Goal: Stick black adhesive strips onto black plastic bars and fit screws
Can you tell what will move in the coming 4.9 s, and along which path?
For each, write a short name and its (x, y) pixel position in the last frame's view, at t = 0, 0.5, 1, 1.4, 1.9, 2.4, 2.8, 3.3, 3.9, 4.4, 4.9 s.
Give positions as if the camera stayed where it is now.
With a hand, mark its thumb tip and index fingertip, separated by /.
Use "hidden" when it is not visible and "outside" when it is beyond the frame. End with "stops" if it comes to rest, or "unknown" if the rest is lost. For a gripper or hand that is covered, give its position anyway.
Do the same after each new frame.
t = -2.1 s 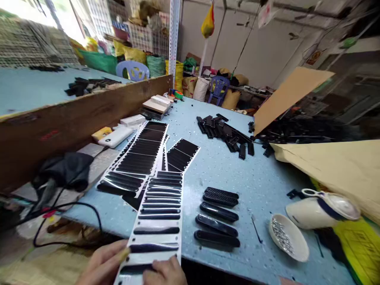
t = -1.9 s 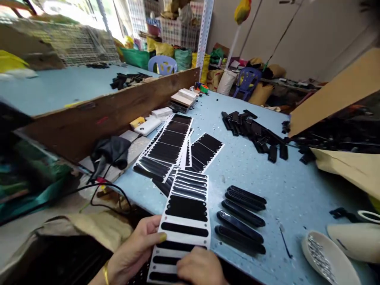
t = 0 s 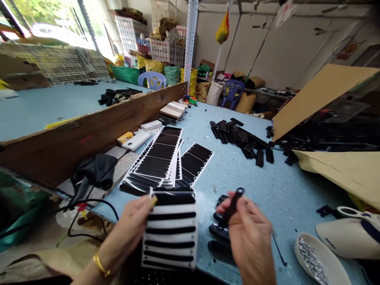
white backing sheet of black strips: (170, 228) (177, 159) (171, 181) stops
black adhesive strip: (233, 206) (253, 236) (237, 243) (244, 228) (269, 214) (259, 208) (253, 205) (239, 206) stops
left hand: (162, 201)/(160, 208) (170, 164)/(167, 171) (200, 226)/(196, 211) (234, 223)/(227, 232) (219, 200)/(213, 199) (220, 203)/(216, 206) (221, 199)/(219, 197) (219, 201)/(220, 199) (220, 201)/(223, 203) stops
right hand: (238, 199)/(230, 197) (253, 246)/(250, 234) (237, 249)/(234, 238) (261, 252)/(256, 238) (278, 227)/(273, 223) (269, 221)/(265, 218) (263, 214)/(258, 210) (255, 213)/(249, 207) (250, 212)/(243, 208) stops

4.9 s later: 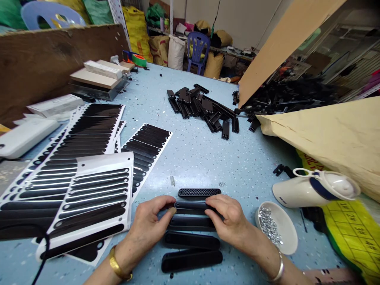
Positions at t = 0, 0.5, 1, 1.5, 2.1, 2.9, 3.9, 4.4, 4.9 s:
left hand: (173, 206)/(178, 204) (174, 207)/(180, 203) (174, 208)/(183, 201) (177, 208)/(184, 203) (177, 209)/(184, 206) (178, 209)/(185, 206) (175, 208)/(183, 206) (179, 223)/(183, 218) (181, 226)/(183, 229)
right hand: (209, 209)/(202, 206) (209, 208)/(203, 206) (209, 208)/(203, 205) (208, 209)/(202, 202) (210, 210)/(204, 202) (211, 207)/(212, 201) (198, 200)/(210, 208) (221, 223)/(218, 218) (217, 226)/(213, 227)

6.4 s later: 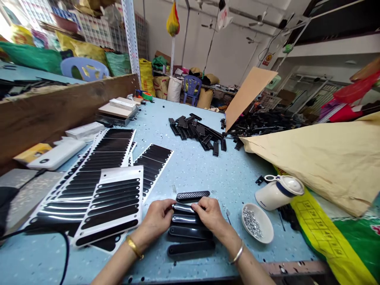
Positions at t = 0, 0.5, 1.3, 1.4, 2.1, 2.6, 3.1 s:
white backing sheet of black strips: (114, 203) (114, 203) (114, 203) (114, 203) (123, 236) (121, 249) (124, 244)
black adhesive strip: (186, 208) (183, 208) (181, 210) (182, 209) (193, 216) stops
black plastic bar: (186, 210) (183, 209) (181, 212) (182, 210) (193, 218) stops
left hand: (173, 209)/(180, 207) (173, 211)/(180, 208) (174, 213)/(179, 212) (171, 215)/(180, 210) outside/(84, 281) outside outside
right hand: (193, 204)/(196, 214) (186, 205)/(183, 208) (183, 210)/(178, 210) (186, 205)/(180, 207) outside/(104, 273) outside outside

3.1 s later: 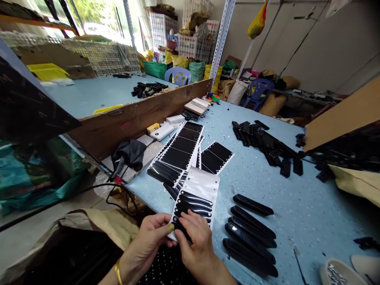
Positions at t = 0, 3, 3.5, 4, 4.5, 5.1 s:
white backing sheet of black strips: (195, 206) hidden (211, 177) stops
black adhesive strip: (184, 230) hidden (276, 202) (257, 204) (253, 202) (252, 202)
black plastic bar: (253, 204) hidden (249, 198) (250, 206) stops

